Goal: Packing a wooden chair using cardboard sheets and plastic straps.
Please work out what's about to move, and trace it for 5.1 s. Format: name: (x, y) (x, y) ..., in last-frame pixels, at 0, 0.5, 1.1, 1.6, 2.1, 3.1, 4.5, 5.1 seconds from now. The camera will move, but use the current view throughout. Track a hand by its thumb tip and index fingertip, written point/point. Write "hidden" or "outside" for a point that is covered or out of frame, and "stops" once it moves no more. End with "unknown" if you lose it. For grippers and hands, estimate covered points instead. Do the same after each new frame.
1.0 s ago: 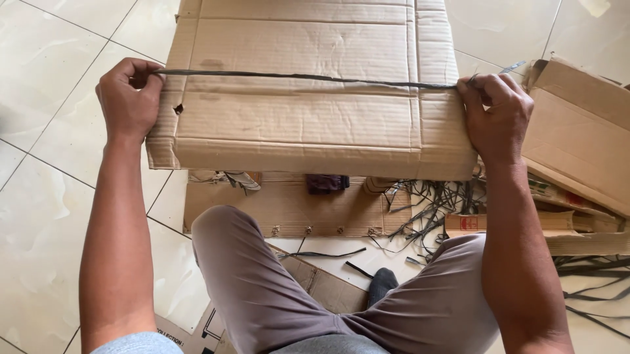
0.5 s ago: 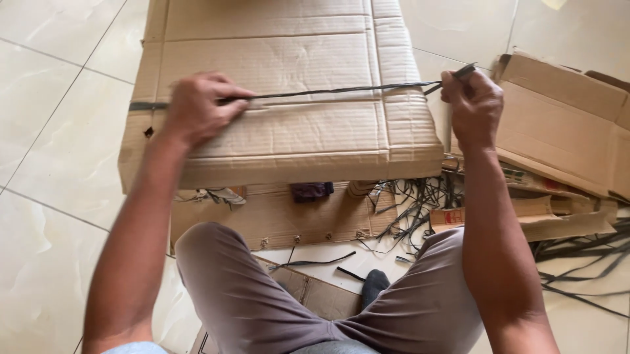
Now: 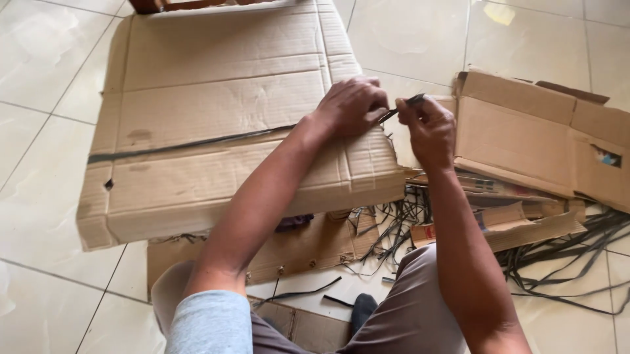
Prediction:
left hand: (384, 111)/(383, 111) (382, 111)/(382, 107) (384, 104)/(384, 100) (381, 101)/(387, 92) (401, 102)/(402, 102) (393, 89)/(386, 106) (382, 117)/(378, 107) (389, 115)/(379, 112)
right hand: (402, 103)/(403, 106) (402, 99)/(401, 97) (391, 102)/(388, 107) (400, 104)/(389, 115) (403, 100)/(395, 107) (375, 117)/(383, 112) (382, 121)/(380, 112) (405, 92)/(414, 86)

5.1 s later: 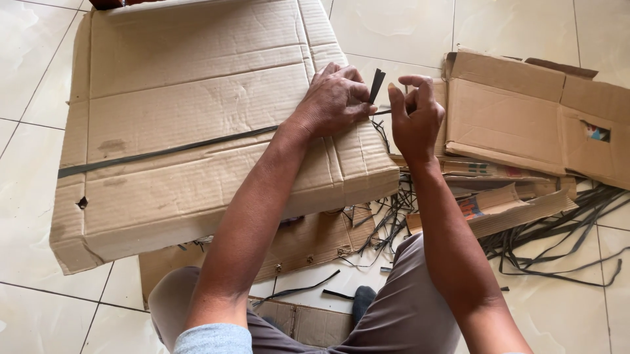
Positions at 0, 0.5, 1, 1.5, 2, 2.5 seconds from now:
left hand: (377, 112)/(368, 109) (371, 108)/(363, 108) (371, 107)/(368, 100) (372, 109)/(371, 108) (369, 108)/(368, 108) (365, 106)/(364, 105)
right hand: (393, 87)/(402, 82) (373, 111)/(362, 128) (379, 106)/(379, 105) (380, 110)/(377, 112) (385, 103)/(386, 101) (378, 104)/(376, 99)

